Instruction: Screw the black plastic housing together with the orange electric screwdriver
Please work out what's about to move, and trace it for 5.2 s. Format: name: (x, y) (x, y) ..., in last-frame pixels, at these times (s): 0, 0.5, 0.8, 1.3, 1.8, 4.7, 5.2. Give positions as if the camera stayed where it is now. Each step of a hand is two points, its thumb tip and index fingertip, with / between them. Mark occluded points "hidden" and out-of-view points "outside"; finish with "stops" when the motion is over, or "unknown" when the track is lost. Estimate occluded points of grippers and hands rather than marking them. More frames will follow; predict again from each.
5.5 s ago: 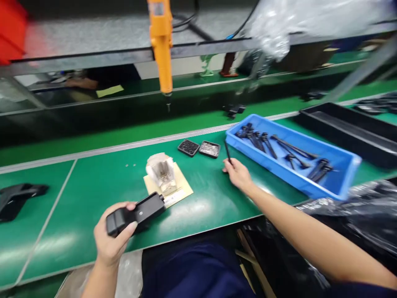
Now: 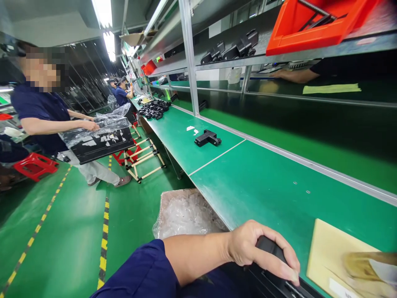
black plastic housing: (276, 272) (276, 272) (275, 271) (295, 293) (305, 296) outside outside
left hand: (296, 281)/(290, 264) (294, 278)/(287, 262) (292, 273)/(287, 258) (278, 249)/(279, 247) (287, 264)/(289, 259) (328, 297)/(307, 273) outside/(306, 275)

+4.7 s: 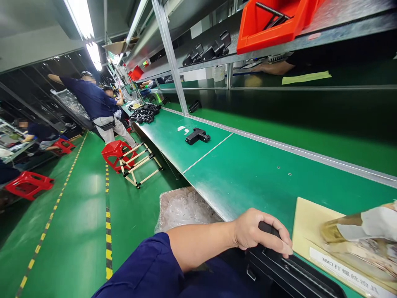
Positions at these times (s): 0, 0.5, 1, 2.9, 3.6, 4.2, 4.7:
black plastic housing: (287, 268) (285, 269) (294, 276) (290, 252) (276, 236) (345, 282) outside
black rod with knob end: hidden hidden outside (354, 276) (327, 237) outside hidden
left hand: (298, 259)/(286, 244) (297, 262)/(285, 246) (304, 270)/(288, 256) (283, 231)/(279, 225) (266, 203)/(259, 201) (396, 255)/(329, 235) outside

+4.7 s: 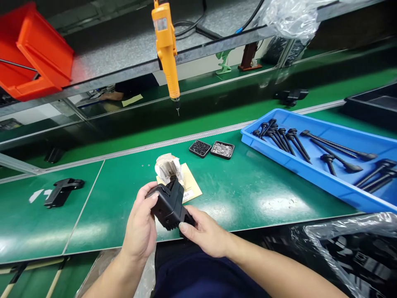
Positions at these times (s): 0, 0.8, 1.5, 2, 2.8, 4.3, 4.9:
black plastic housing: (170, 205) (171, 181) (178, 181) stops
small silver washer: hidden hidden hidden hidden (201, 138) (174, 157) (174, 157)
left hand: (157, 187)/(157, 183) (167, 150)/(173, 151) (177, 148)/(185, 155) (177, 147)/(185, 155) (176, 146)/(185, 154) stops
right hand: (178, 225)/(177, 218) (168, 185)/(172, 193) (204, 152)/(207, 150) (222, 151)/(226, 148) (200, 138)/(201, 141) (201, 151)/(204, 148) (201, 147)/(205, 148)

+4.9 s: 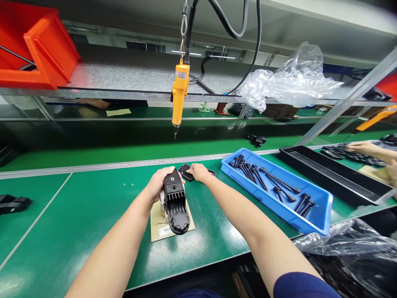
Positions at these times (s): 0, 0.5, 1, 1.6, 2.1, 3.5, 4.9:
orange electric screwdriver: (179, 94) (179, 94) (179, 94) (179, 94) (179, 94) (217, 85) (184, 88)
small black screw: hidden (182, 164) (174, 171) (171, 175) (171, 175) hidden hidden
right hand: (187, 170)/(190, 171) (179, 165)/(181, 162) (173, 172)/(174, 172) (172, 174)/(173, 179) (179, 179)/(170, 181) (180, 109)/(185, 104) (154, 125)/(162, 119)

